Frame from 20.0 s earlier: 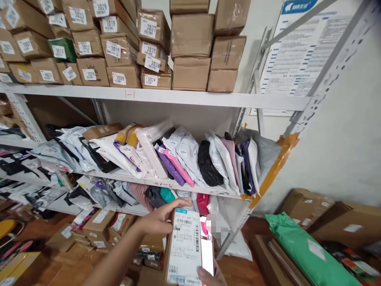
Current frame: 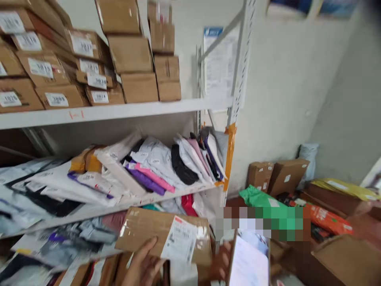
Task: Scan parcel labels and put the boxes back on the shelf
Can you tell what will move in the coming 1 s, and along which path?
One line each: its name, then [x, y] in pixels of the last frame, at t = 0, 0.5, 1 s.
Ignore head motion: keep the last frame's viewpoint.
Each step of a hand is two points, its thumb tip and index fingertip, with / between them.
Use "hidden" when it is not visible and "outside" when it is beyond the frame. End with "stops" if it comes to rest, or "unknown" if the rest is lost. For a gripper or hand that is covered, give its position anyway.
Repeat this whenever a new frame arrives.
smartphone: [240, 207] [255, 180] [229, 107]
long brown cardboard box: [166, 236] [232, 137] [211, 95]
left hand: [157, 238]/[150, 226] [218, 111]/[213, 122] [203, 74]/[205, 86]

